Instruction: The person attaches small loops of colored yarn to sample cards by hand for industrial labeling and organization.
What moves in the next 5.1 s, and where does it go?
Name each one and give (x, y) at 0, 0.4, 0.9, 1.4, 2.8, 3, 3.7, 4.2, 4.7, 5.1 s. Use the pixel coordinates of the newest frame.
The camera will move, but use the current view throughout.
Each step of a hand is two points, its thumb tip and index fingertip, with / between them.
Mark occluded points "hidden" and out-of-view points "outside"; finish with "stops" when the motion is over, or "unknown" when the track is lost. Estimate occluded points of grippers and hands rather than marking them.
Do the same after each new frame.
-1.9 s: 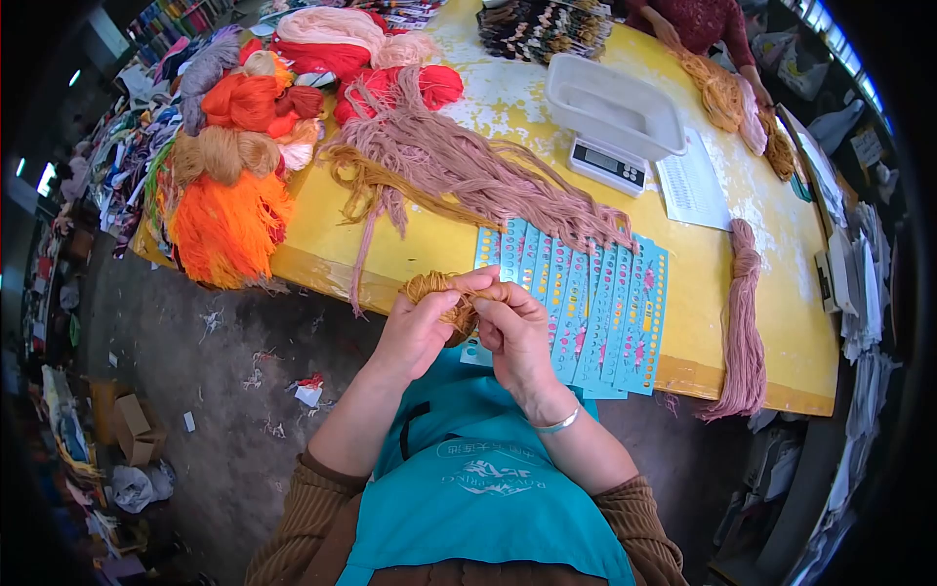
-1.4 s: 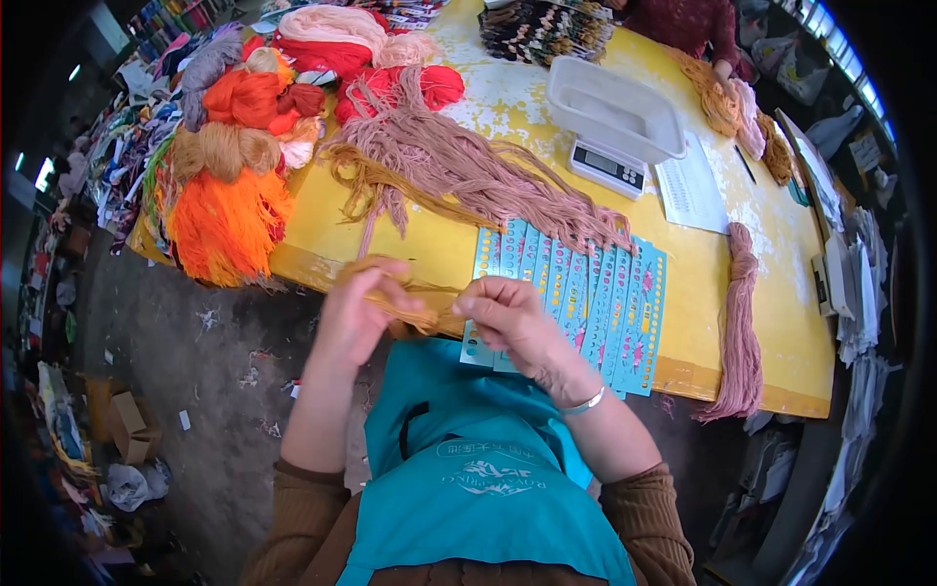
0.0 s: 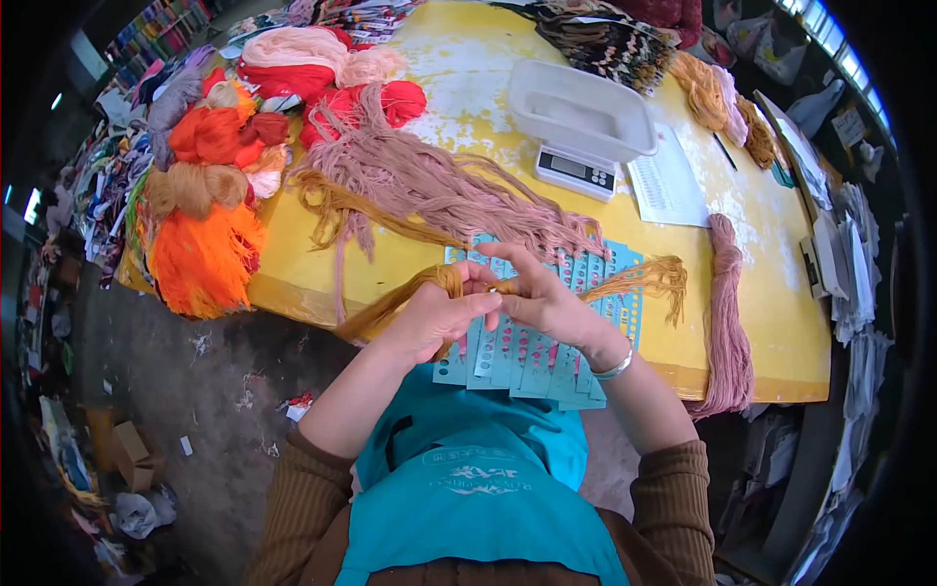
golden-brown yarn bundle: (417, 290) (432, 266) (438, 258) (434, 250) (439, 248) (441, 246) (447, 242) (451, 244) (334, 293) (387, 248)
golden-brown yarn strands: (630, 278) (630, 272) (627, 269) (625, 270) (630, 274) (630, 275) (632, 274) (632, 276) (400, 248) (443, 253)
blue perforated sample card: (509, 349) (509, 349) (509, 349) (509, 349) (524, 326) stops
left hand: (491, 291)/(497, 282) (492, 257)/(489, 262) (496, 267)/(491, 276) (485, 245)/(484, 257) (494, 252)/(500, 248) (490, 254)/(495, 259) (491, 249)/(488, 260) (503, 254)/(502, 254) (320, 214)/(324, 223) (427, 259)/(417, 254)
right hand: (497, 301)/(482, 252) (496, 297)/(492, 249) (497, 291)/(491, 243) (498, 257)/(498, 250) (510, 253)/(510, 247) (506, 253)/(510, 248) (493, 255)/(510, 248) (498, 246)/(507, 244) (497, 254)/(508, 240) (494, 259)/(497, 251)

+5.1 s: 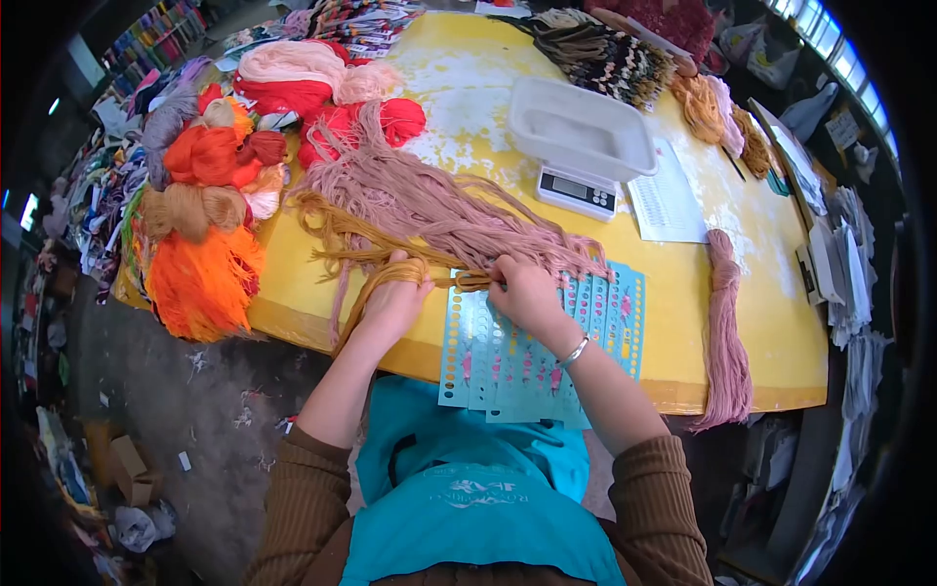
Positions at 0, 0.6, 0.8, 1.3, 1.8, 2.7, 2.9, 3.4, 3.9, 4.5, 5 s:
golden-brown yarn bundle: (389, 274) (349, 295) (319, 273) (309, 311) (306, 397) (329, 379) (360, 371) (411, 379) (408, 370) (417, 386) (421, 382)
golden-brown yarn strands: (447, 278) (427, 261) (408, 238) (388, 247) (388, 247) hidden hidden hidden hidden hidden hidden
left hand: (430, 284)/(420, 279) (390, 258)/(387, 257) (353, 195)/(352, 193) (280, 249)/(310, 246) (234, 384)/(257, 379) (307, 354)/(344, 335) (328, 341)/(378, 320) (411, 366)/(443, 342) (427, 374)/(437, 345) (401, 354)/(444, 345) (414, 362)/(460, 351)
right hand: (498, 284)/(501, 276) (495, 288)/(508, 273) (490, 291)/(506, 270) (490, 289)/(505, 271) (427, 344)/(423, 335) (351, 296)/(355, 294) (374, 363)/(373, 353) (440, 376)/(435, 374) (451, 376)/(450, 379) (479, 354)/(469, 366) (432, 381)/(434, 380)

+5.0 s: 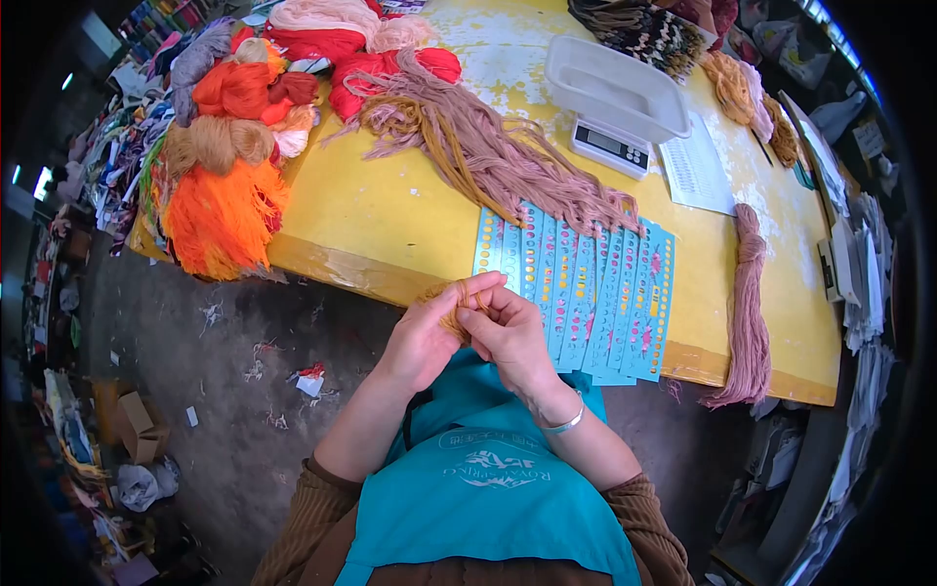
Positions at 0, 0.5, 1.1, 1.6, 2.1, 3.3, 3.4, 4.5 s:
golden-brown yarn bundle: (451, 311) (454, 313) (454, 314) (456, 317) (454, 314) (283, 353) (271, 360) (499, 217)
golden-brown yarn strands: hidden hidden (485, 292) (497, 297) (492, 298) (759, 255) (776, 266) (686, 254)
left hand: (447, 286)/(494, 281) (444, 286)/(491, 277) (441, 284)/(486, 277) (440, 284)/(490, 283) (444, 287)/(490, 281) (143, 328)/(152, 332) (149, 321)/(154, 328) (556, 223)/(547, 235)
right hand: (462, 310)/(464, 310) (472, 306)/(474, 307) (464, 311)/(461, 305) (479, 306)/(485, 310) (470, 313)/(468, 308) (872, 234)/(869, 228) (888, 250)/(887, 248) (557, 243)/(559, 236)

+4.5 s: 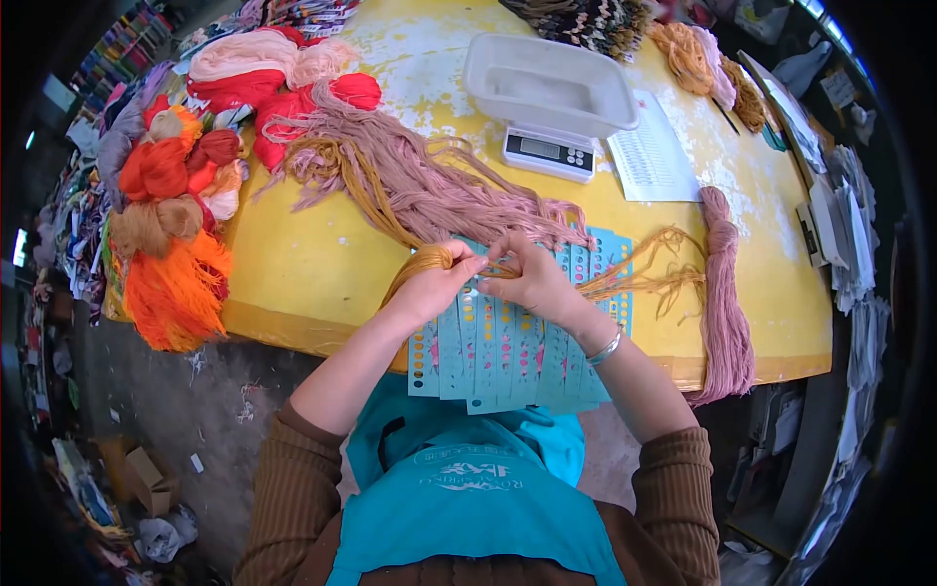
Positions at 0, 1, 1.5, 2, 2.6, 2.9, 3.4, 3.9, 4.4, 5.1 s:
golden-brown yarn bundle: (422, 264) (431, 258) (429, 258) (421, 257) (400, 258) (419, 262) (402, 326) (335, 264) (367, 266) (269, 230)
golden-brown yarn strands: (637, 274) (637, 275) (638, 274) (636, 274) (623, 273) (623, 273) (595, 273) (415, 263) (444, 260) (380, 213)
left hand: (484, 261)/(478, 273) (489, 270)/(483, 257) (477, 264)/(482, 254) (463, 264)/(464, 270) (447, 251)/(451, 261) (471, 257)/(479, 275) (439, 240)/(431, 255) (381, 271)/(377, 253) (413, 263)/(403, 261) (289, 101)/(293, 109)
right hand: (486, 285)/(489, 274) (505, 251)/(503, 252) (494, 257)/(497, 253) (487, 267)/(496, 258) (478, 264)/(493, 260) (474, 252)/(493, 254) (475, 247)/(494, 246) (487, 276)/(488, 254) (488, 263)/(489, 257) (470, 275)/(483, 253)

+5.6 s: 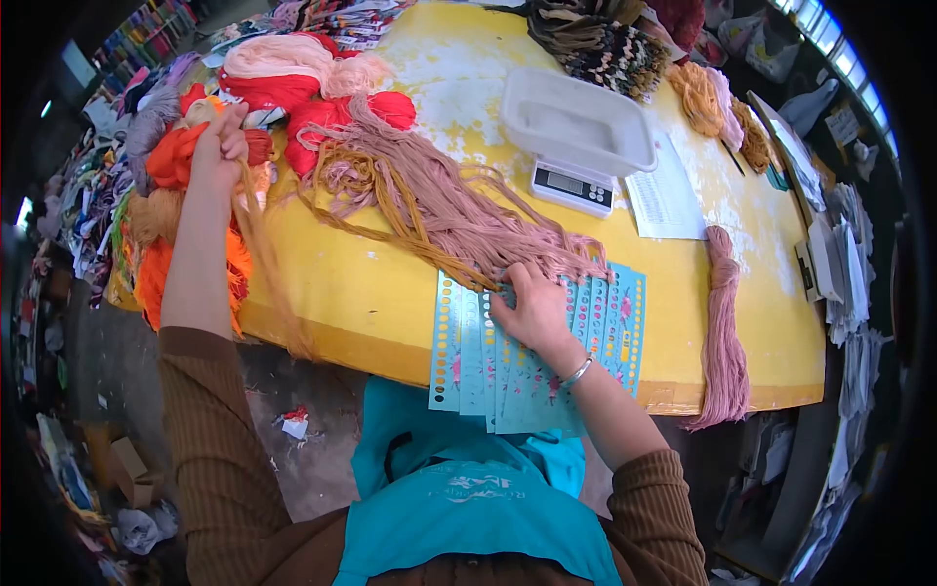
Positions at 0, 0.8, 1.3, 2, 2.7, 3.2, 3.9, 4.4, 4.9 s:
golden-brown yarn bundle: (261, 249) (151, 441) (329, 415) (390, 392) (392, 379) (392, 377) (394, 383) (420, 393) (425, 394)
blue perforated sample card: (527, 360) (504, 352) stops
right hand: (499, 298)/(511, 282) (495, 298)/(508, 285) (478, 320)/(477, 309) (442, 397)/(441, 395) (456, 383)/(456, 383) (459, 379)/(456, 382) (455, 383)/(456, 385) (477, 374)/(468, 377) (447, 389)/(447, 385)

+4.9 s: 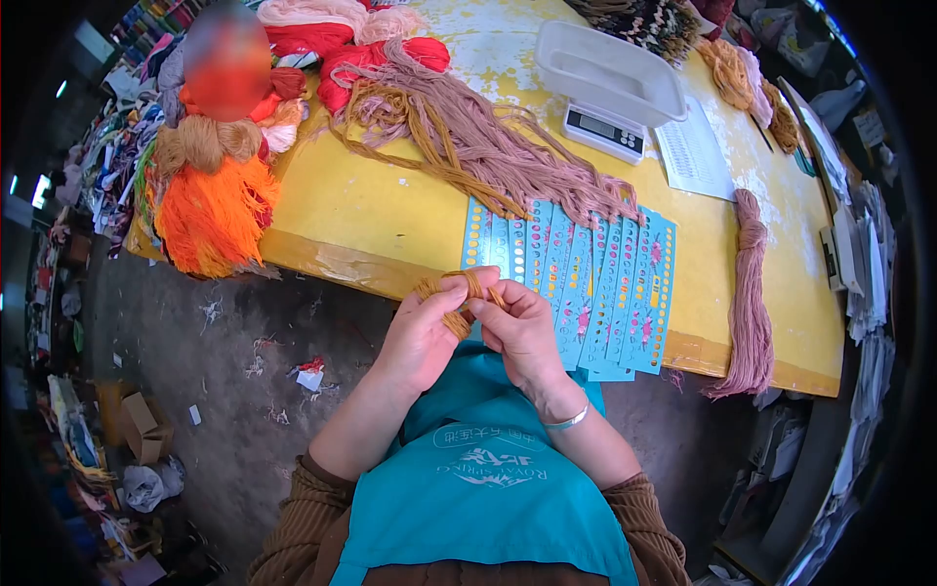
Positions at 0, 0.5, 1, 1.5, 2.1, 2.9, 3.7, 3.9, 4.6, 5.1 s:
golden-brown yarn bundle: (451, 305) (446, 304) (444, 301) (440, 297) (433, 294) (433, 293) (431, 292) (445, 314) (456, 316) (462, 307)
left hand: (454, 289)/(485, 275) (462, 295)/(482, 274) (459, 293)/(480, 275) (456, 292)/(477, 282) (466, 293)/(480, 288) (462, 292)/(479, 283) (466, 293)/(480, 288) (441, 287)/(473, 284) (457, 286)/(506, 284) (461, 293)/(493, 277)
right hand: (475, 302)/(475, 298) (475, 303)/(481, 305) (481, 301)/(484, 302) (486, 302)/(487, 299) (482, 305)/(485, 297) (497, 295)/(497, 295) (489, 298)/(491, 299) (518, 285)/(513, 289) (466, 313)/(468, 308) (492, 303)/(493, 300)

